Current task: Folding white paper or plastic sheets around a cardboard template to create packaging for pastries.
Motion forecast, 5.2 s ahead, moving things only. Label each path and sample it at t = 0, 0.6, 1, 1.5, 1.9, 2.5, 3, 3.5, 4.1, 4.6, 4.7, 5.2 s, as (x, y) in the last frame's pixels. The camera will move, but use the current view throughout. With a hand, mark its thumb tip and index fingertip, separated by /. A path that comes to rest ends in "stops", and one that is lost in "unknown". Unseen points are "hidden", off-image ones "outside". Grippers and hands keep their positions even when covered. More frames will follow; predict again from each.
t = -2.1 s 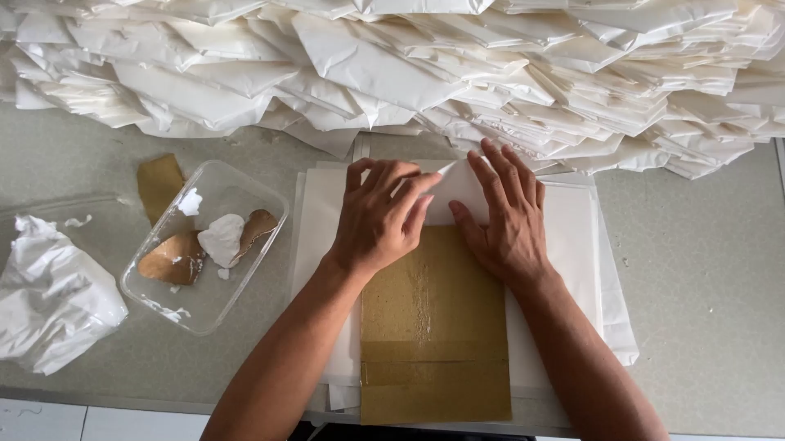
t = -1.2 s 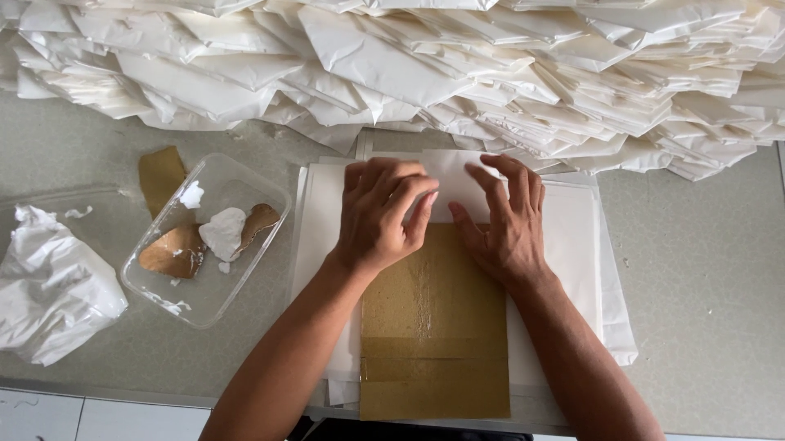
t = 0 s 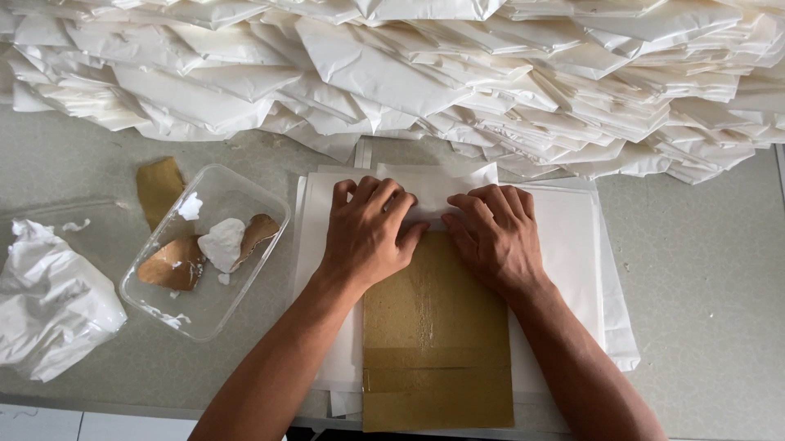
left hand: (422, 223)/(411, 204) (426, 229)/(410, 216) (416, 225)/(395, 216) (420, 227)/(403, 190) (417, 214)/(402, 179) (393, 197)/(410, 171) (424, 190)/(435, 161) (421, 180)/(428, 152) (420, 228)/(411, 212) (412, 219)/(405, 212) (414, 214)/(405, 210) (395, 216)/(395, 189)
right hand: (447, 215)/(453, 199) (436, 223)/(447, 196) (442, 223)/(452, 214) (446, 219)/(464, 177) (446, 219)/(459, 169) (443, 223)/(464, 163) (447, 220)/(469, 161) (437, 231)/(467, 166) (446, 219)/(454, 207) (447, 218)/(460, 212) (449, 215)/(460, 210) (463, 206)/(484, 197)

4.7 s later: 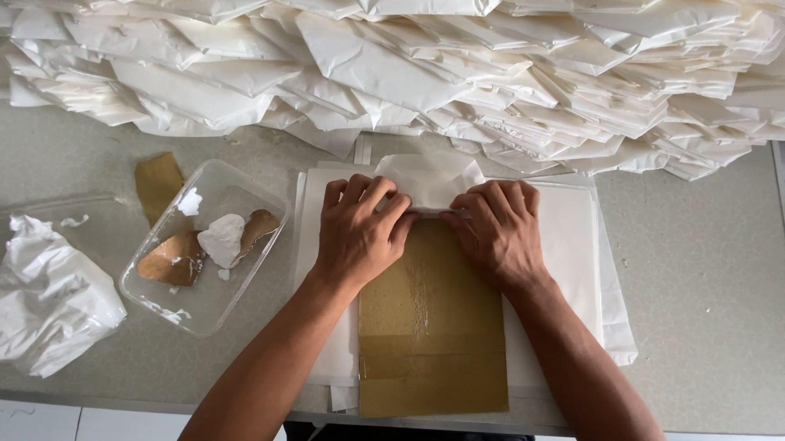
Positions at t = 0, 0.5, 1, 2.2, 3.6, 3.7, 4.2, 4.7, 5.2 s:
white paper sheet: (428, 189) (432, 190) (431, 191) (442, 189) (439, 216) (438, 215) (430, 204) (434, 214) (427, 205)
brown cardboard template: (432, 315) (432, 315) (432, 315) (432, 315) (445, 352) (447, 354) (445, 344) (447, 349) (442, 337)
left hand: (413, 209)/(405, 205) (395, 211)/(394, 184) (398, 215)/(404, 195) (446, 211)/(426, 163) (414, 242)/(416, 196) (413, 245)/(414, 189) (400, 185)/(411, 167) (408, 233)/(414, 211) (410, 227)/(409, 192)
right hand: (448, 210)/(459, 205) (462, 201)/(483, 192) (454, 209)/(472, 193) (457, 212)/(477, 203) (458, 189)/(463, 188) (455, 185)/(460, 186) (440, 179)/(436, 172) (442, 172)/(442, 166) (435, 203)/(427, 189)

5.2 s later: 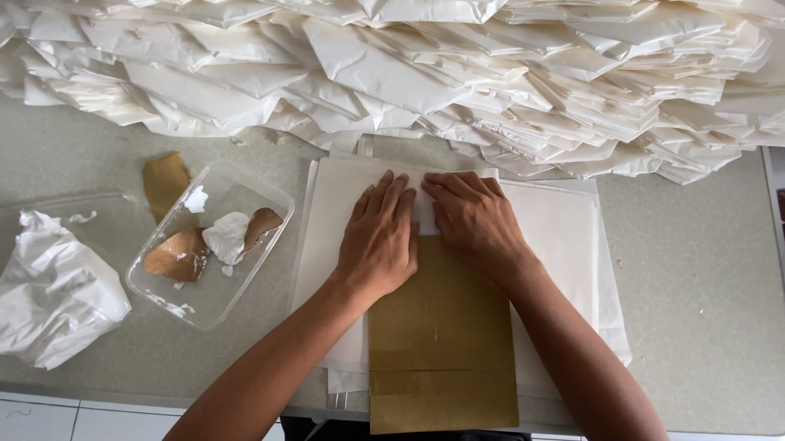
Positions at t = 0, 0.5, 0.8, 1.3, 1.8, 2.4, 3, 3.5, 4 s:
brown cardboard template: (442, 332) (442, 331) (442, 333) (442, 332) (440, 319) stops
left hand: (411, 226)/(410, 192) (422, 231)/(420, 227) (434, 236)/(423, 241) (433, 239)/(426, 239) (454, 281)/(447, 274) (449, 279)/(446, 268) (453, 283)/(445, 272) (396, 238)/(387, 219) (385, 223)/(390, 195)
right hand: (435, 203)/(427, 190) (433, 183)/(435, 166) (432, 183)/(436, 172) (423, 184)/(424, 171) (435, 206)/(435, 190) (403, 189)/(426, 159) (387, 255)/(430, 233) (402, 231)/(419, 226) (488, 235)/(496, 204)

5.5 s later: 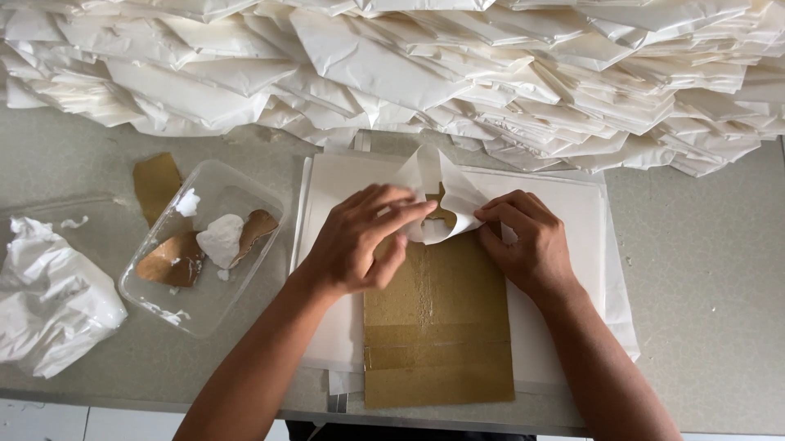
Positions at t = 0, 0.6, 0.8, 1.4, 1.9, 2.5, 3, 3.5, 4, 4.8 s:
white paper sheet: (439, 198) (453, 208) (437, 209) (437, 189) (436, 191) (434, 191) (434, 196) (438, 196) (438, 199) (434, 211)
left hand: (406, 232)/(430, 215) (423, 225)/(434, 235) (397, 238)/(409, 208) (383, 207)/(390, 211) (382, 212)/(387, 219) (383, 219)/(387, 222) (405, 237)/(408, 234) (450, 253)/(446, 243) (451, 259)/(453, 232) (417, 246)/(416, 232)
right hand: (485, 220)/(481, 217) (489, 224)/(483, 220) (490, 218)/(482, 220) (495, 212)/(487, 214) (493, 207)/(480, 211) (484, 218)/(472, 217) (475, 229)/(471, 222) (476, 227)/(469, 220) (482, 223)/(472, 223) (485, 235)/(465, 237)

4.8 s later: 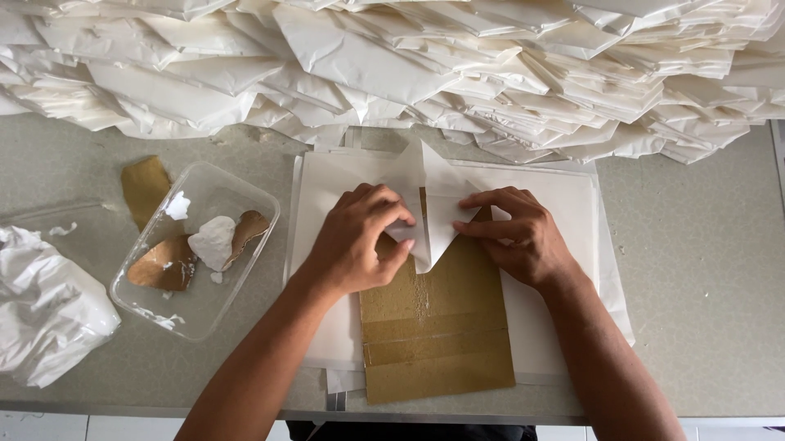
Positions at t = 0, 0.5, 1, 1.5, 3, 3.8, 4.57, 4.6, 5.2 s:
left hand: (409, 240)/(408, 227) (422, 263)/(417, 221) (421, 267)/(426, 196) (420, 267)/(433, 205) (418, 265)/(425, 202) (372, 207)/(381, 182) (394, 272)/(416, 278) (394, 268)/(415, 276) (432, 233)/(433, 176)
right hand: (477, 228)/(457, 230) (475, 231)/(456, 243) (468, 235)/(446, 231) (468, 208)/(456, 193) (443, 170)/(412, 146) (442, 168)/(419, 141) stops

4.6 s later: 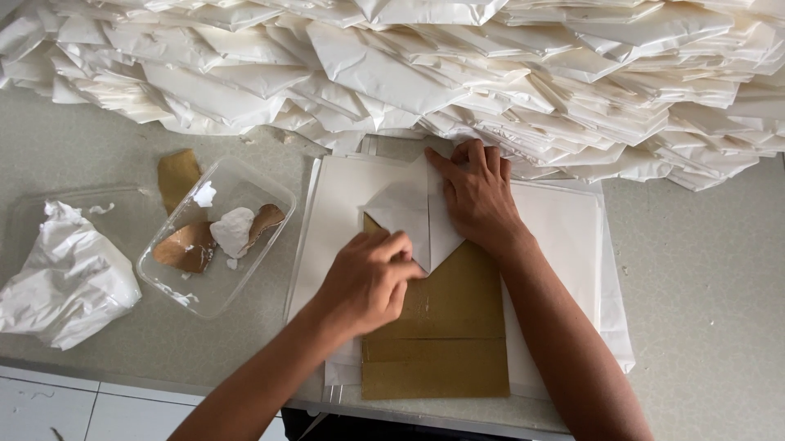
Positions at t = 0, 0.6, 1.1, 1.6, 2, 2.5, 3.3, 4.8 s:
left hand: (398, 269)/(417, 278) (437, 239)/(441, 185) (438, 239)/(443, 189) (432, 229)/(443, 190) stops
right hand: (451, 180)/(430, 154) (451, 176)/(430, 153) (493, 209)/(486, 195) (454, 249)/(467, 231) (438, 268)/(449, 248) (481, 224)/(495, 215) (495, 219)/(511, 213) (450, 180)/(438, 157)

